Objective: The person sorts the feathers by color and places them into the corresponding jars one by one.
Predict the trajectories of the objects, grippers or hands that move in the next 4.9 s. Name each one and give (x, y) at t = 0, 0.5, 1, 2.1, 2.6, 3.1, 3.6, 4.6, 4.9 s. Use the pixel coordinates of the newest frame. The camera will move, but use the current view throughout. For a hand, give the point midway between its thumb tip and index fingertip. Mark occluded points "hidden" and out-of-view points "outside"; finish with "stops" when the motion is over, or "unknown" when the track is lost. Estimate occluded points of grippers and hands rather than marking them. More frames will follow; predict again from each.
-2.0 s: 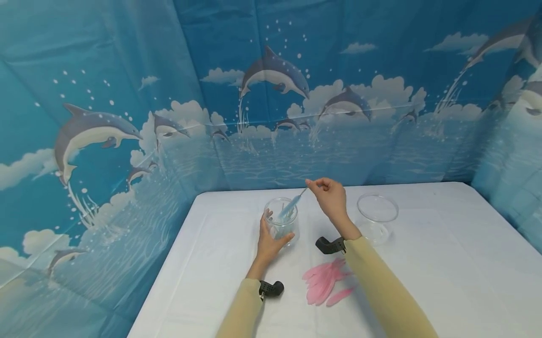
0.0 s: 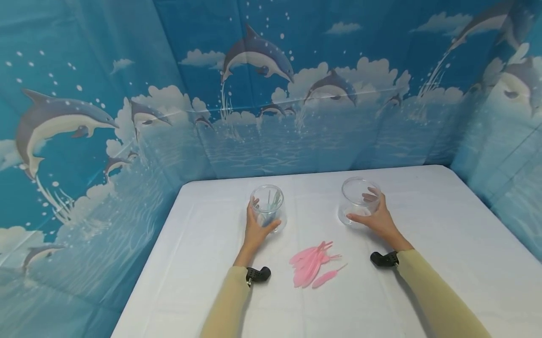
pink feather: hidden hidden hidden (324, 252) (351, 184) (359, 213) stops
pink feather: hidden hidden hidden hidden hidden hidden hidden (331, 216) (350, 178)
left hand: (274, 208) (274, 204) (337, 253) (347, 228) (357, 164) (341, 186) (328, 243) (335, 188) (342, 156)

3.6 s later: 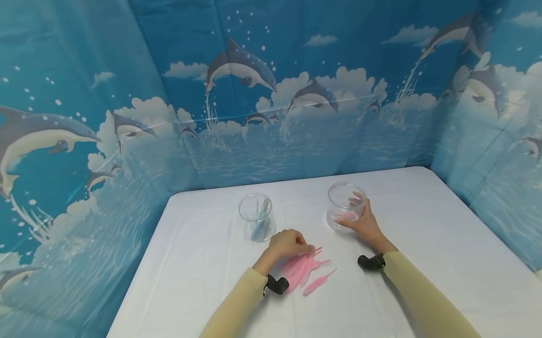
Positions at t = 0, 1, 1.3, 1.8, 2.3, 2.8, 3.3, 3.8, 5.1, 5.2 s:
pink feather: hidden (318, 221) (335, 182) hidden hidden hidden hidden hidden hidden hidden
pink feather: hidden hidden hidden hidden hidden hidden (297, 248) (324, 178) hidden hidden
left hand: (318, 248) (321, 193) (326, 162) (339, 178) (323, 226) (323, 254) (322, 230) (333, 158) (329, 229) (327, 241)

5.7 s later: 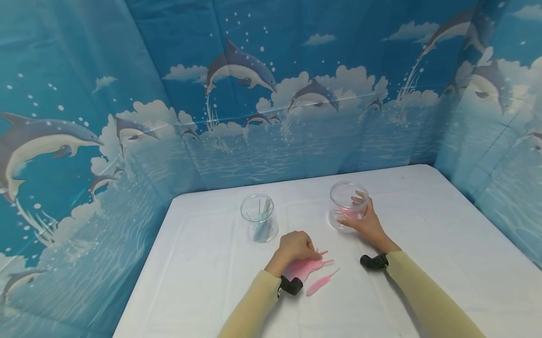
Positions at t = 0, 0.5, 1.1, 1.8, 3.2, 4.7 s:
pink feather: hidden (313, 245) (339, 182) hidden hidden hidden
left hand: (324, 257) (331, 225) (342, 169) (340, 206) (348, 249) (338, 192)

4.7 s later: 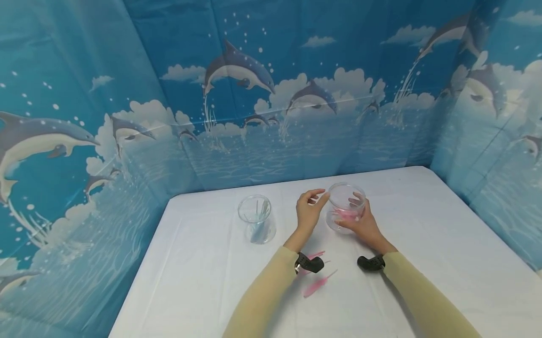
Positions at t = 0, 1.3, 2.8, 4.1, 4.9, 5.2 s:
pink feather: hidden (308, 262) (342, 208) hidden hidden hidden
pink feather: hidden hidden (322, 260) (321, 265) (332, 181) (342, 185)
left hand: (335, 194) (330, 242) (334, 200) (342, 254) (334, 167) (342, 173)

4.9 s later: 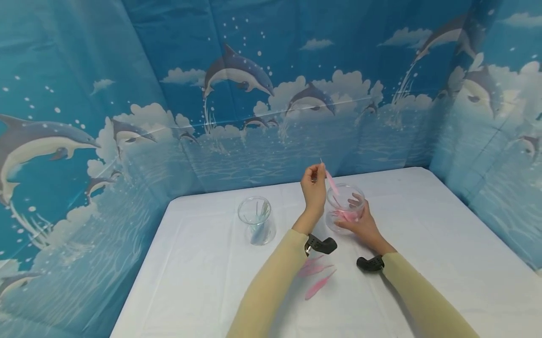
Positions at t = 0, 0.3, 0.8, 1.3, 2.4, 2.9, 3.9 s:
pink feather: (308, 264) (308, 264) (308, 264) (308, 264) (305, 247) (330, 190) hidden
left hand: (333, 168) (341, 174) (332, 192) (330, 249) (332, 227) (335, 169) (334, 215)

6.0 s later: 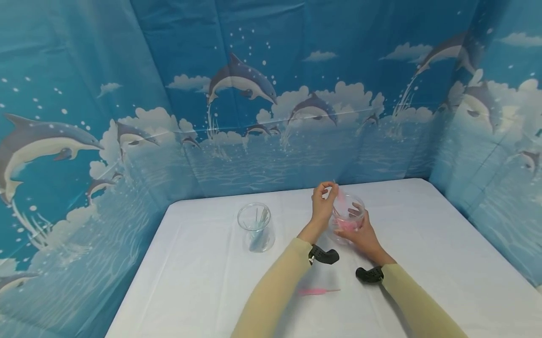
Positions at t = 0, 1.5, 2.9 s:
pink feather: (315, 292) hidden (336, 206)
left hand: (344, 186) (343, 290) (331, 187)

